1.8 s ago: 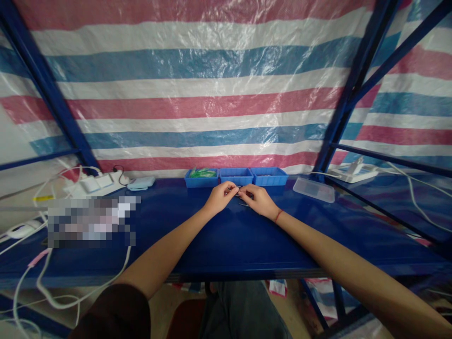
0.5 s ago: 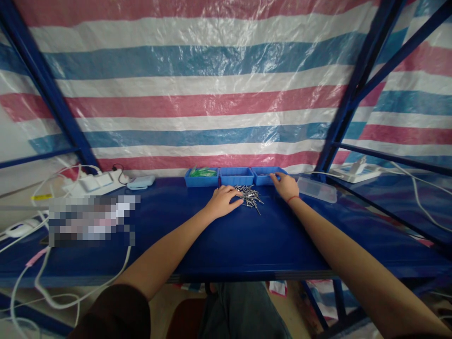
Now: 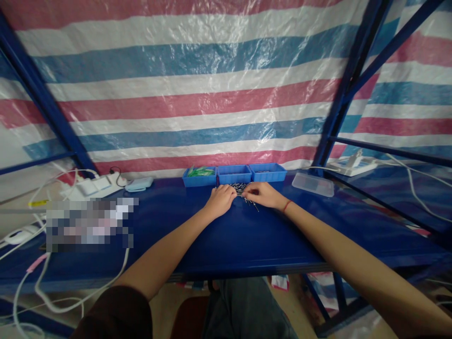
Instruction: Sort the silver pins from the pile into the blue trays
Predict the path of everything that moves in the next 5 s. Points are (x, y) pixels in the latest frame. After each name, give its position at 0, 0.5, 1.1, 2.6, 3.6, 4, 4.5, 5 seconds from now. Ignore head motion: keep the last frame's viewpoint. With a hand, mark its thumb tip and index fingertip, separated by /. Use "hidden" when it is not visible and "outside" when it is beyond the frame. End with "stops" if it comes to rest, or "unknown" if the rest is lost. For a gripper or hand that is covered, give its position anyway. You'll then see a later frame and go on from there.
silver pin: hidden hidden hidden hidden (239, 186) (238, 186) (238, 183) (276, 172)
left hand: (236, 195)/(235, 197) (237, 190)/(236, 189) (236, 187)/(237, 189) (223, 191)/(224, 192) (238, 189)/(241, 189) (238, 189)/(239, 188) (236, 187)/(236, 184) (231, 194)/(231, 194)
right hand: (245, 193)/(246, 197) (241, 189)/(242, 197) (239, 190)/(239, 191) (256, 179)/(254, 173) (240, 186)/(239, 187) (239, 186)/(239, 186) (243, 182)/(242, 185) (276, 170)/(273, 179)

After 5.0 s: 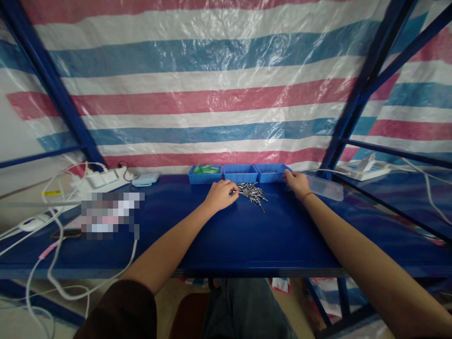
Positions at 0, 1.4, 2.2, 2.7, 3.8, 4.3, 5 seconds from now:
silver pin: hidden (245, 188) (275, 172) hidden hidden hidden hidden
silver pin: hidden hidden hidden hidden (245, 188) (244, 187) (269, 173)
left hand: (237, 193)/(237, 193) (245, 191)/(245, 190) (242, 189)/(240, 179) (234, 193)/(233, 193) (245, 193)/(246, 192) (242, 187)/(243, 187) (244, 190)/(244, 184)
right hand: (284, 171)/(280, 180) (247, 187)/(246, 188) (279, 168)/(277, 174) (274, 173)/(272, 181) (247, 188)/(245, 188) (249, 189)/(246, 191) (272, 170)/(270, 177)

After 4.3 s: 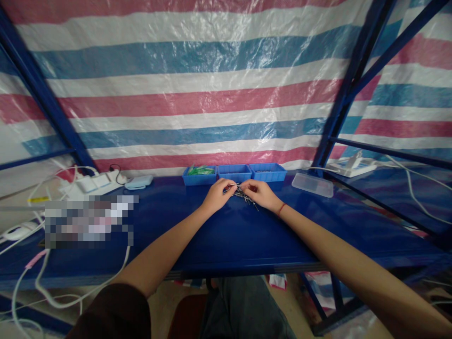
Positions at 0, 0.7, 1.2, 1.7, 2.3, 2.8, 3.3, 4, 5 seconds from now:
silver pin: (238, 186) (262, 173) hidden hidden hidden hidden hidden hidden hidden
left hand: (236, 187)/(237, 187) (238, 190)/(237, 184) (232, 195)/(230, 194) (229, 191)/(229, 192) (225, 185)/(228, 187) (229, 186)/(230, 188) (231, 187)/(232, 186) (230, 185)/(229, 183) (226, 195)/(227, 197)
right hand: (242, 189)/(240, 190) (265, 169)/(263, 176) (261, 178)/(260, 186) (243, 182)/(240, 184) (230, 187)/(230, 186) (232, 185)/(232, 185) (233, 183)/(233, 183) (231, 187)/(229, 190) (250, 176)/(250, 185)

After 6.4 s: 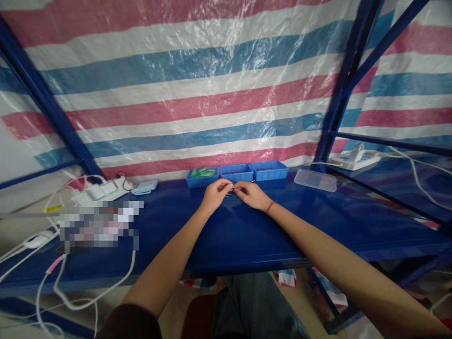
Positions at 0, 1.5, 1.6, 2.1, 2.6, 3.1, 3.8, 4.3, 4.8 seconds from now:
silver pin: hidden (226, 195) (224, 195) (232, 186) (233, 186) (234, 186) (233, 188) (266, 171) hidden
left hand: (231, 185)/(232, 186) (222, 197)/(224, 195) (221, 198)/(223, 198) (228, 187)/(230, 188) (233, 187)/(234, 190) (234, 188)/(233, 188) (233, 187)/(233, 186) (231, 190)/(231, 188) (223, 196)/(224, 195)
right hand: (235, 191)/(232, 193) (268, 172)/(270, 168) (266, 172)/(267, 168) (236, 188)/(235, 186) (234, 187)/(234, 187) (235, 185)/(235, 186) (234, 190)/(234, 193) (267, 168)/(268, 174) (256, 175)/(255, 179)

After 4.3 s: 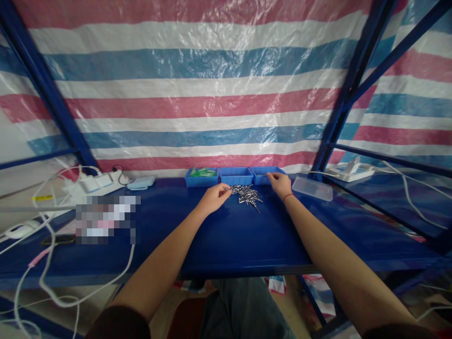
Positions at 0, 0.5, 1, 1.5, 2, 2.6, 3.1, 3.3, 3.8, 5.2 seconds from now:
silver pin: hidden hidden (225, 193) (234, 186) (235, 187) (237, 178) hidden hidden hidden hidden
silver pin: hidden hidden hidden hidden hidden hidden hidden (230, 192) (233, 187) (261, 176)
left hand: (231, 192)/(231, 190) (222, 197)/(223, 197) (223, 193)/(225, 195) (232, 188)/(235, 190) (233, 188)/(235, 189) (231, 186)/(229, 181) (227, 197)/(227, 199) (228, 193)/(229, 193) (232, 188)/(234, 189) (233, 192)/(235, 188)
right hand: (267, 172)/(267, 178) (257, 178)/(255, 182) (241, 191)/(240, 195) (236, 187)/(235, 186) (236, 186)/(236, 186) (243, 180)/(241, 184) (264, 172)/(261, 180) (244, 185)/(242, 186) (234, 187)/(233, 187) (263, 173)/(263, 181)

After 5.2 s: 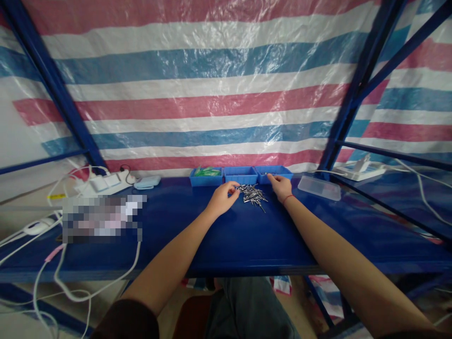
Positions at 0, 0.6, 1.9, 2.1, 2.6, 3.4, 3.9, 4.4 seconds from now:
silver pin: hidden hidden (242, 183) (244, 184) (254, 168) hidden hidden hidden
left hand: (238, 191)/(240, 187) (251, 201)/(250, 203) (244, 187)/(244, 188) (243, 186)/(242, 186) (243, 184)/(242, 177) (257, 206)/(255, 208) (254, 205)/(252, 204) (236, 180)/(238, 182)
right hand: (268, 172)/(268, 180) (265, 177)/(261, 182) (244, 184)/(242, 183) (246, 183)/(244, 183) (259, 172)/(256, 176) (255, 177)/(253, 182) (249, 183)/(247, 188) (241, 187)/(240, 189)

